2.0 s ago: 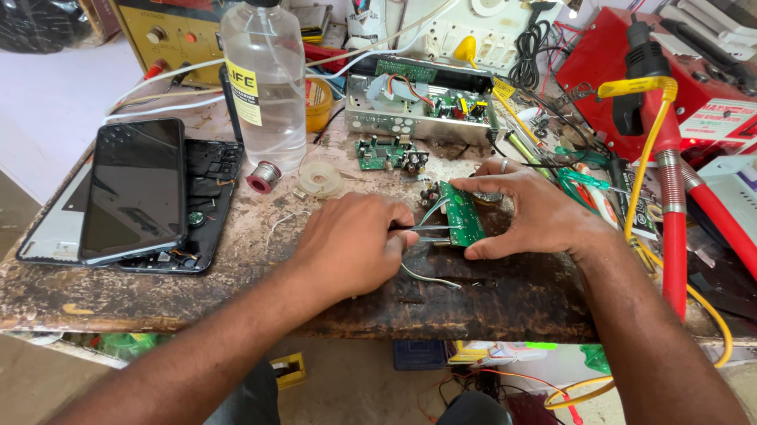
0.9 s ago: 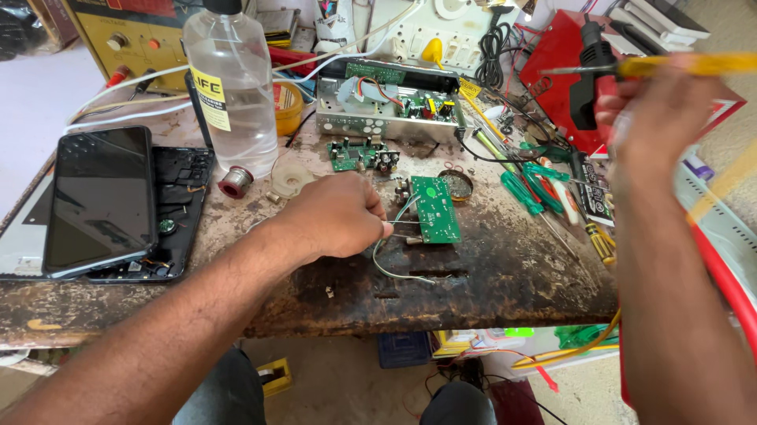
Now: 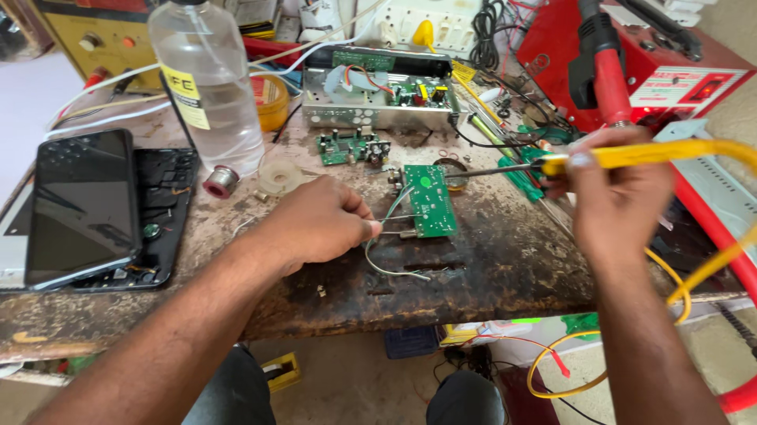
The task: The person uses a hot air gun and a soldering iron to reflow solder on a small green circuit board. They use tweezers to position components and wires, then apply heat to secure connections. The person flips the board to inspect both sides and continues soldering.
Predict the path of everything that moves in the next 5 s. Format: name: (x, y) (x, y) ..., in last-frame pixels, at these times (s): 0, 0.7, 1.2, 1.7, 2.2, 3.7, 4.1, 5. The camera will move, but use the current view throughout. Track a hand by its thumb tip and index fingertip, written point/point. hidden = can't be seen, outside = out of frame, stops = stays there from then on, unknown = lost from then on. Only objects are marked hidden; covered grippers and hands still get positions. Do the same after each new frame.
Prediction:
yellow soldering iron: (572, 162) (571, 226) (572, 226) (582, 215) (591, 206) (629, 211) (636, 211) (649, 197)
metal tweezers: (383, 226) (387, 217) (390, 214) (395, 211) (399, 210) (417, 212) (422, 213) (430, 208)
left hand: (377, 231)/(365, 236) (379, 220)/(360, 226) (380, 217)/(358, 224) (382, 211)/(361, 222) (386, 214)/(365, 222) (401, 209)/(376, 220) (405, 207)/(382, 218) (413, 207)/(391, 212)
right hand: (585, 144)/(590, 149) (596, 204)/(597, 211) (595, 199)/(600, 206) (607, 186)/(600, 201) (619, 179)/(611, 191) (653, 181)/(643, 199) (664, 177)/(653, 194) (674, 163)/(657, 180)

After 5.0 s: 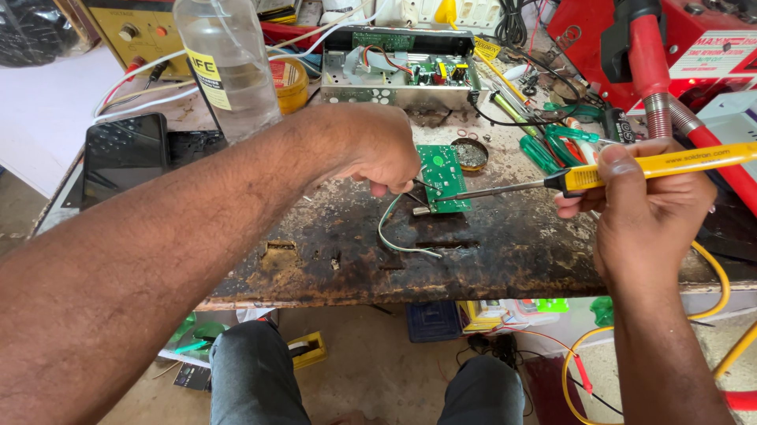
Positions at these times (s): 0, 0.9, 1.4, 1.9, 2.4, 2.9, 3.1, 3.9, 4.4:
yellow soldering iron: (582, 178) (595, 175) (600, 169) (608, 177) (609, 172) (616, 177) (617, 178) (620, 184) (625, 195)
metal tweezers: (414, 189) (419, 184) (418, 176) (423, 175) (422, 174) (425, 176) (425, 176) (428, 175) (436, 171)
left hand: (401, 188)/(382, 192) (406, 181)/(392, 183) (411, 173)/(393, 177) (419, 175)/(396, 175) (421, 176)/(401, 174) (420, 176)/(399, 176) (423, 177)/(400, 176) (431, 176)/(417, 177) (439, 172)/(430, 164)
right hand: (615, 149)/(604, 164) (631, 144)/(625, 157) (633, 137)/(623, 154) (644, 146)/(630, 165) (643, 136)/(636, 164) (655, 139)/(657, 156) (657, 141)/(654, 159) (664, 147)/(655, 169) (669, 160)/(670, 179)

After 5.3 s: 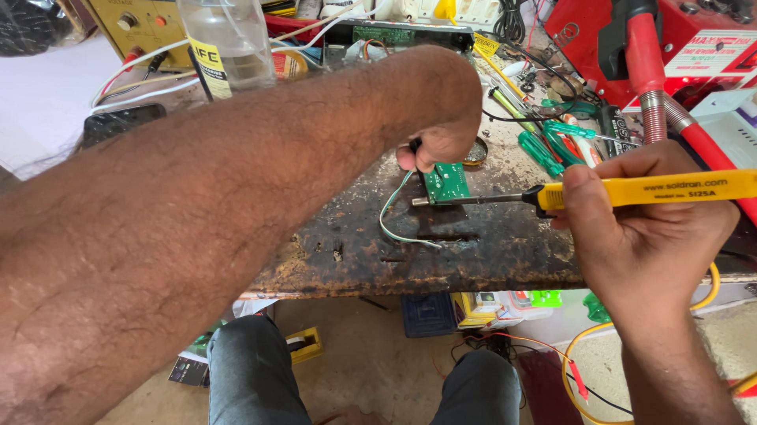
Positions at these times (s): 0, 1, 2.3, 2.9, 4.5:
green circuit board with wires: (447, 183) (447, 183) (424, 162) (399, 143) (373, 160)
yellow soldering iron: (561, 196) (578, 189) (452, 130) (457, 93) (590, 203)
metal tweezers: (422, 170) (383, 156) (364, 172) (386, 171) hidden
left hand: (424, 170)/(414, 166) (371, 172)/(364, 163) (379, 196)/(381, 189) (406, 200)/(406, 177) (291, 172)/(237, 166)
right hand: (579, 164)/(594, 185) (618, 157)/(620, 173) (447, 210)/(417, 124) (433, 212)/(459, 115) (583, 217)/(605, 193)

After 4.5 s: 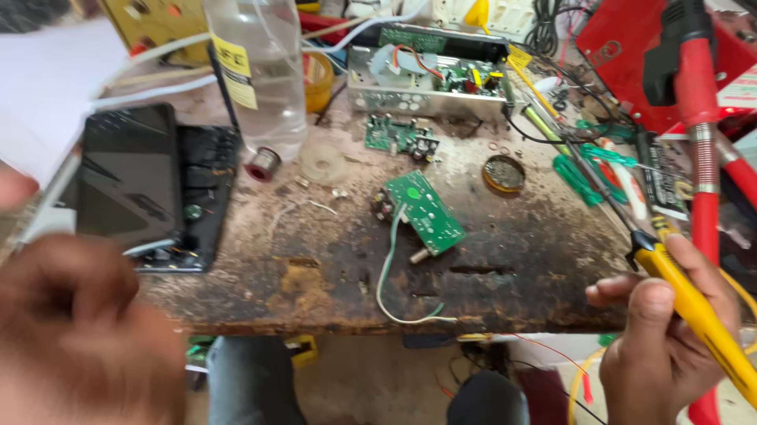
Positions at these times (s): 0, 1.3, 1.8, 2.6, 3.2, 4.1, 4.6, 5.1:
green circuit board with wires: (422, 214) (422, 214) (427, 182) (442, 170) (443, 172) (430, 174) (417, 153) (418, 154)
yellow soldering iron: (656, 262) (585, 207) (594, 211) (599, 200) (595, 201) (628, 190) (592, 150) (622, 169)
left hand: (323, 213)/(259, 203) outside (360, 201)/(415, 147) (408, 180)/(429, 132) (410, 179)/(427, 132) (395, 198)/(429, 116) (397, 183)/(401, 109) (392, 176)/(405, 114)
right hand: (651, 280)/(671, 250) (547, 215)/(566, 196) (560, 219)/(579, 195) (565, 205)/(592, 181) (565, 204)/(587, 183) (625, 192)/(636, 185) (594, 139)/(599, 137) (624, 167)/(623, 162)

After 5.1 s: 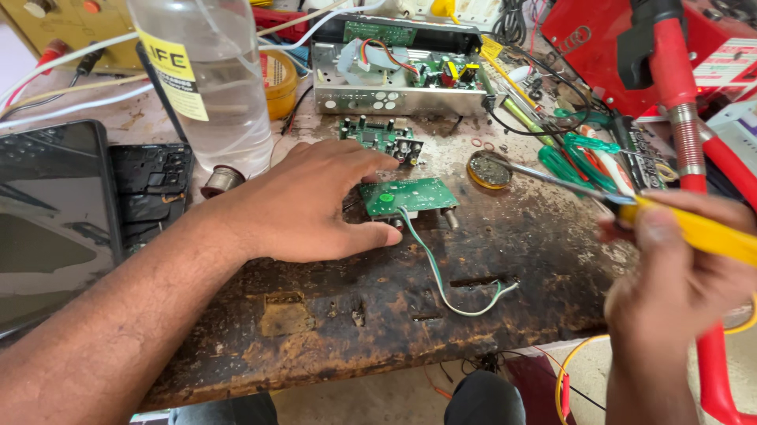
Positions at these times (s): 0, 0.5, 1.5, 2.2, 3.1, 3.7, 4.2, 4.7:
green circuit board with wires: (409, 197) (406, 191) (410, 192) (411, 190) (411, 190) (412, 180) (416, 188) (416, 186)
yellow soldering iron: (653, 217) (632, 283) (629, 277) (627, 269) (637, 264) (661, 254) (651, 209) (662, 201)
left hand: (388, 237)/(392, 157) (389, 233)/(392, 138) (393, 228)/(392, 117) (393, 224)/(386, 117) (390, 228)/(386, 111) (388, 222)/(402, 102) (402, 220)/(392, 104) (406, 211)/(389, 101)
right hand: (656, 216)/(652, 208) (651, 294)/(653, 281) (651, 287)/(653, 272) (648, 282)/(652, 270) (671, 270)/(667, 264) (700, 258)/(686, 259) (694, 200)/(676, 208) (705, 190)/(689, 197)

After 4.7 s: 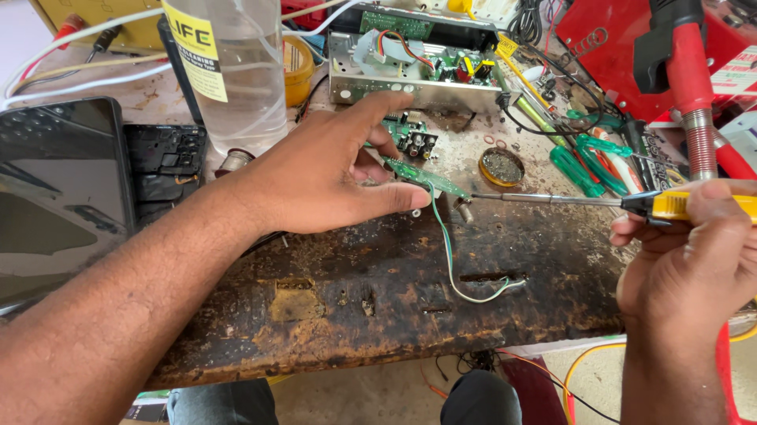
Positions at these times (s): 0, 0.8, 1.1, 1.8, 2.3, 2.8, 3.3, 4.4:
green circuit board with wires: (427, 181) (429, 176) (427, 178) (422, 175) (416, 178) (417, 178) (403, 184) (404, 187)
yellow soldering iron: (668, 207) (653, 211) (650, 212) (644, 207) (624, 198) (623, 201) (623, 206) (627, 217)
left hand: (417, 205)/(404, 95) (413, 220)/(425, 80) (415, 214)/(423, 78) (411, 209)/(411, 74) (401, 222)/(414, 103) (407, 220)/(413, 116) (384, 237)/(395, 128) (388, 241)/(391, 134)
right hand: (712, 197)/(695, 203) (687, 200)/(672, 210) (687, 199)/(665, 216) (673, 195)/(657, 208) (646, 167)/(620, 180) (632, 183)/(617, 192) (635, 173)/(624, 198) (647, 179)/(640, 201)

